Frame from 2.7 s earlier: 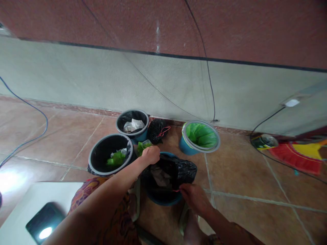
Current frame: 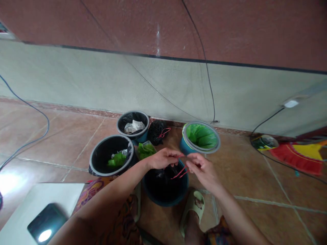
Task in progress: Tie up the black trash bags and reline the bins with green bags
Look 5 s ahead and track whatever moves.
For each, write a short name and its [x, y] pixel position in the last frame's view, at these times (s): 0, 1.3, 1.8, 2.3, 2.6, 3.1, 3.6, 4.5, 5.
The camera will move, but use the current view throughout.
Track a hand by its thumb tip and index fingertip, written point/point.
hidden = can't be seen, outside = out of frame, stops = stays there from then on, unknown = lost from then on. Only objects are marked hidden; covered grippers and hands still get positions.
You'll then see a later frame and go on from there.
black trash bag with red drawstring: [166, 178] [169, 184] [167, 185] [167, 180] [167, 179] [168, 183] [166, 183] stops
left hand: [179, 161]/[184, 161] [172, 176]/[180, 182] [179, 181]/[184, 187] [177, 161]/[176, 167] [173, 158]/[174, 163] [174, 168]/[177, 169] [176, 168]/[176, 171] [159, 159]/[160, 160] [173, 160]/[172, 168]
right hand: [187, 162]/[186, 159] [187, 151]/[184, 151] [188, 147]/[187, 147] [180, 157]/[185, 150] [183, 162]/[178, 161] [186, 171]/[181, 167] [177, 169]/[172, 167] [186, 173]/[184, 175] [177, 167]/[179, 175]

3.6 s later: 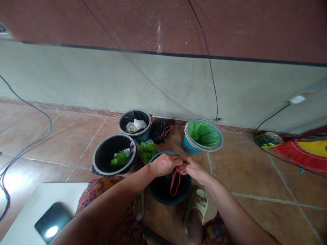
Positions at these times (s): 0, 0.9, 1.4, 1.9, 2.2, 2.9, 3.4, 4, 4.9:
left hand: [179, 167]/[179, 170] [161, 158]/[163, 160] [176, 159]/[175, 167] [173, 172]/[175, 173] [175, 168]/[175, 172] [173, 166]/[174, 166] [176, 159]/[178, 161] [179, 160]/[177, 162] [168, 179]/[173, 160]
right hand: [180, 168]/[175, 166] [189, 172]/[188, 174] [180, 166]/[182, 174] [177, 165]/[179, 171] [174, 167]/[173, 156] [177, 170]/[177, 174] [178, 164]/[173, 163] [182, 160]/[179, 161] [182, 170]/[179, 168]

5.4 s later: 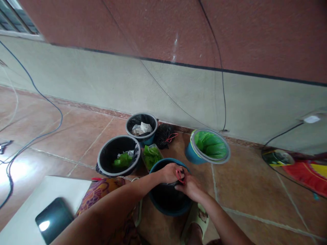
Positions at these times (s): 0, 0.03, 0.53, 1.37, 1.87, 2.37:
black trash bag with red drawstring: [171, 191] [171, 191] [186, 155] [173, 141] [177, 143] [177, 143]
left hand: [183, 177]/[180, 181] [184, 175]/[182, 180] [172, 137]/[170, 132] [164, 132]/[160, 126] [153, 130]/[150, 126] [148, 131]/[146, 128]
right hand: [178, 187]/[179, 169] [179, 184]/[178, 170] [193, 132]/[195, 133] [176, 143]/[180, 136] [155, 156]/[152, 154] [151, 147]/[153, 149]

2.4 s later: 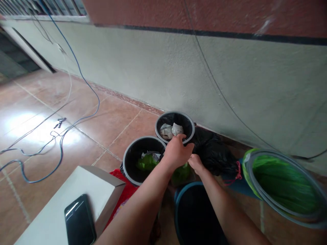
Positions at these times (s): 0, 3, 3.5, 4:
green trash bag: [182, 171] hidden outside [217, 242]
left hand: [191, 144]/[186, 137] outside [175, 180]/[178, 178] [173, 174]/[174, 169]
right hand: [183, 157]/[184, 160] outside unknown

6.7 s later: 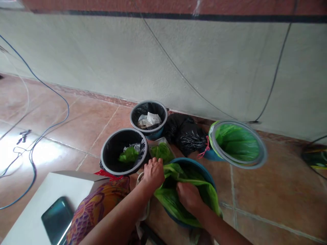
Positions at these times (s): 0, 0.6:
left hand: [159, 170]/[161, 164] [167, 170]/[169, 170]

